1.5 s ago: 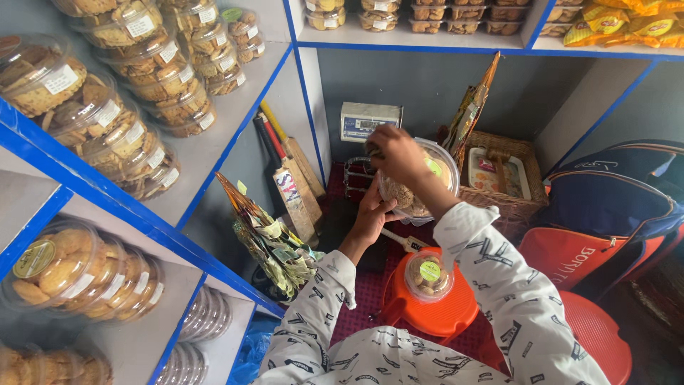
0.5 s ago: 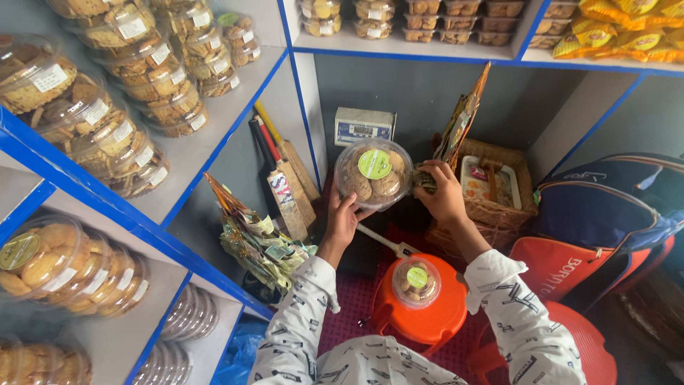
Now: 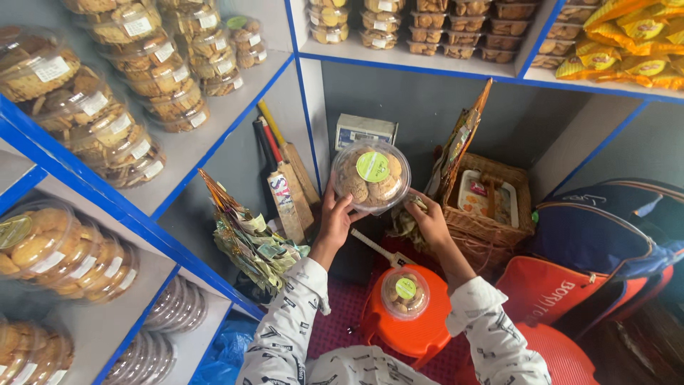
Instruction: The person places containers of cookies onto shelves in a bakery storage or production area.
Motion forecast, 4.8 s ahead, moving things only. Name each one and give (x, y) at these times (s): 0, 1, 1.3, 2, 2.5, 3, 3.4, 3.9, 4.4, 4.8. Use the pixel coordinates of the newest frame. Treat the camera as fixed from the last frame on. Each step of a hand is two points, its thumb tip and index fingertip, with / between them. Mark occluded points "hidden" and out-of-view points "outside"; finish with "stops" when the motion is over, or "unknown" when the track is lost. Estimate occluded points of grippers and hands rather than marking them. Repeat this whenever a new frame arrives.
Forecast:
round clear cookie container with green label: (371, 175) (311, 95) (292, 72) (280, 29) (265, 16) (253, 14) (246, 11) (244, 8) (238, 15) (238, 15)
dark patterned cloth: (407, 219) (348, 132) (322, 107) (314, 52) (297, 35) (288, 39) (276, 25) (273, 33) (329, 138) hidden
left hand: (351, 193)/(331, 171) (298, 112)/(288, 101) (281, 96)/(270, 81) (274, 57)/(257, 46) (265, 47)/(248, 42) (259, 38)/(239, 27) (261, 45)/(239, 39) (255, 33)/(235, 34) (315, 132)/(316, 125) (317, 219)/(320, 221)
right hand: (402, 206)/(404, 188) (325, 114)/(344, 111) (302, 91)/(321, 86) (292, 44)/(305, 38) (277, 30)/(287, 25) (273, 32)/(284, 22) (267, 22)/(273, 14) (264, 20)/(268, 15) (321, 136)/(326, 134) (353, 253)/(355, 249)

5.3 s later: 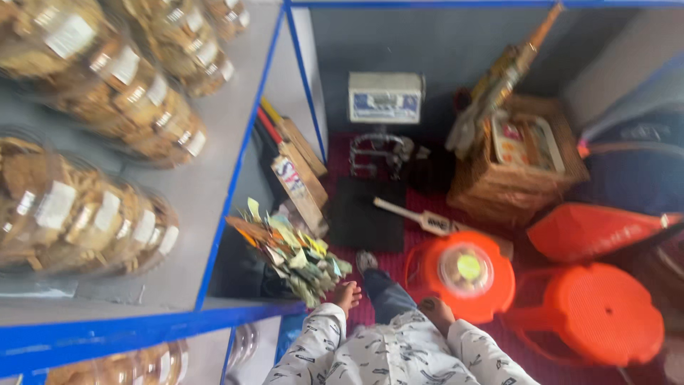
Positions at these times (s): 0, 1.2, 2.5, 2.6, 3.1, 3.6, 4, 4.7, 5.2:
round clear cookie container with green label: (465, 269) (465, 269) (476, 243) (486, 236) (474, 227) (473, 237) (476, 241) (482, 234) (441, 210)
dark patterned cloth: hidden outside (513, 276) (522, 271) (543, 249) (513, 196) (471, 177) (432, 231) (452, 271)
left hand: (356, 280)/(359, 281) (401, 353)/(399, 349) (442, 247)/(431, 236) (457, 249)/(441, 232) (446, 250)/(420, 221) (442, 259)/(417, 223) (448, 263)/(423, 226) (448, 262)/(426, 227) (415, 239)/(387, 212)
right hand: (417, 307)/(421, 303) outside (504, 267)/(502, 254) (514, 264)/(512, 248) (535, 246)/(556, 226) (503, 203)/(508, 183) (469, 191)/(472, 173) (427, 252)/(428, 230) (448, 289)/(443, 269)

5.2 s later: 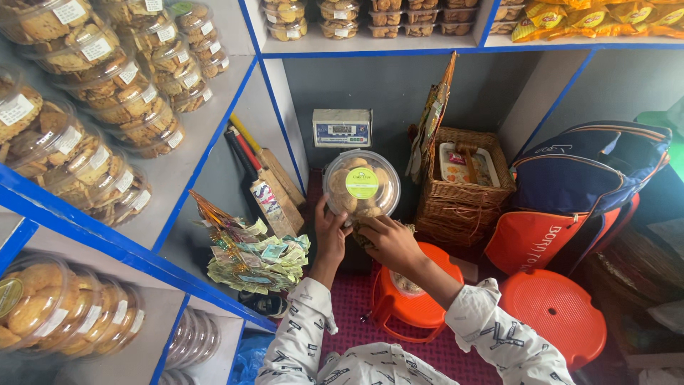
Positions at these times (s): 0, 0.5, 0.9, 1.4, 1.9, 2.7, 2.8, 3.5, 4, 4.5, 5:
round clear cookie container with green label: (361, 186) (356, 189) (371, 202) (375, 211) (379, 209) (330, 195) (325, 194) (294, 147) (283, 84) (240, 36) (207, 5)
dark patterned cloth: (370, 233) (394, 210) (403, 181) (386, 180) (364, 199) (377, 238) (372, 237) (327, 181) (314, 112) (275, 57) (245, 23)
left hand: (344, 212)/(326, 195) (338, 214)/(318, 196) (347, 225)/(332, 201) (350, 233)/(338, 205) (362, 235)/(352, 206) (308, 220)/(291, 200) (301, 217)/(285, 199) (267, 166)/(251, 152) (263, 103)/(245, 92) (232, 55)/(209, 53) (212, 23)/(185, 19)
right hand: (368, 249)/(362, 230) (396, 223)/(393, 206) (402, 194)/(401, 178) (386, 190)/(384, 177) (363, 206)/(363, 193) (358, 239)/(369, 239) (360, 227)/(369, 232) (312, 164)/(325, 151) (303, 93)/(311, 86) (255, 44)/(263, 31) (220, 11)/outside

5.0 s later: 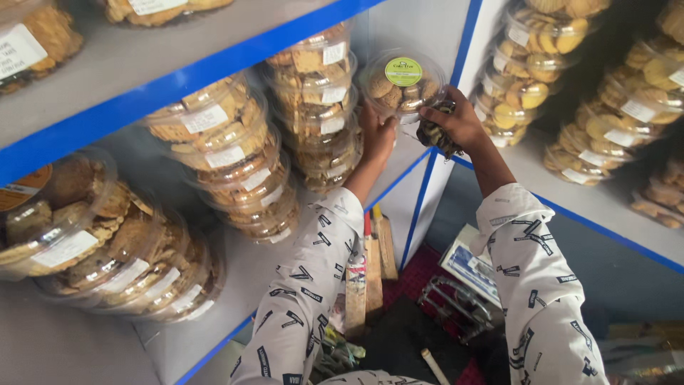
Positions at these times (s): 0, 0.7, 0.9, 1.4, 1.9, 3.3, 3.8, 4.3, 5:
round clear cookie container with green label: (403, 83) (391, 73) (388, 72) (388, 70) (389, 71) hidden hidden hidden hidden
dark patterned cloth: (437, 130) (428, 109) (422, 105) (422, 108) hidden outside outside outside outside
left hand: (396, 113)/(368, 93) (394, 108)/(366, 84) (393, 102)/(365, 84) (389, 96)/(364, 86) (448, 245)/(445, 232) outside outside outside outside
right hand: (412, 110)/(431, 89) (409, 90)/(432, 80) (407, 83)/(425, 77) (412, 84)/(420, 75) (448, 247)/(445, 245) outside outside outside outside

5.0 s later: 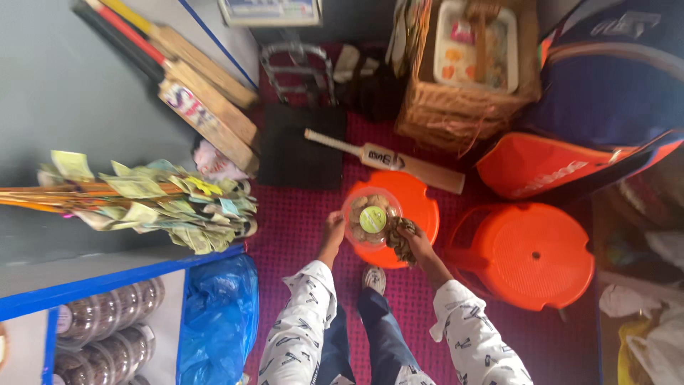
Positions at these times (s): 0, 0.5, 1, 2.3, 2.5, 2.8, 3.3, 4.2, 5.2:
round clear cookie container with green label: (372, 217) (328, 209) (265, 210) (276, 205) (269, 194) (223, 209) (221, 215) (237, 230) outside
dark patterned cloth: (403, 238) (392, 212) (364, 189) (225, 226) (233, 246) (254, 257) (321, 182) (289, 225) (61, 181)
left hand: (346, 216)/(344, 209) (299, 198)/(291, 177) (248, 218)/(227, 168) (273, 221)/(253, 184) (263, 212)/(240, 178) (217, 221)/(194, 180) (204, 231)/(179, 184) (224, 237)/(195, 191) outside
right hand: (390, 227)/(395, 219) (380, 197)/(382, 187) (346, 179)/(376, 146) (238, 236)/(215, 217) (237, 260)/(217, 237) (261, 275)/(241, 248) (328, 211)/(311, 178) (293, 240)/(269, 215) outside/(35, 80)

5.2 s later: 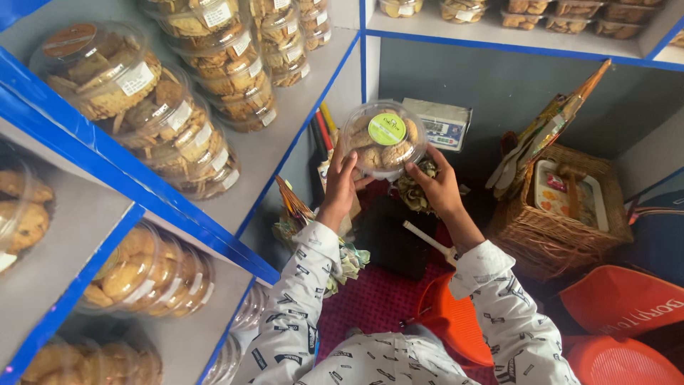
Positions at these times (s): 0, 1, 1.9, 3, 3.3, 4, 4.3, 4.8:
round clear cookie container with green label: (384, 138) outside outside outside outside outside hidden hidden
dark patterned cloth: (416, 186) (385, 11) outside outside outside (381, 94) (392, 166) (376, 271)
left hand: (354, 151)/(339, 134) outside outside outside outside (377, 79)/(369, 76) (385, 153)/(382, 167) (379, 274)/(374, 269)
right hand: (397, 162)/(419, 141) outside outside outside outside (378, 73)/(376, 74) (382, 139)/(383, 145) (378, 248)/(378, 255)

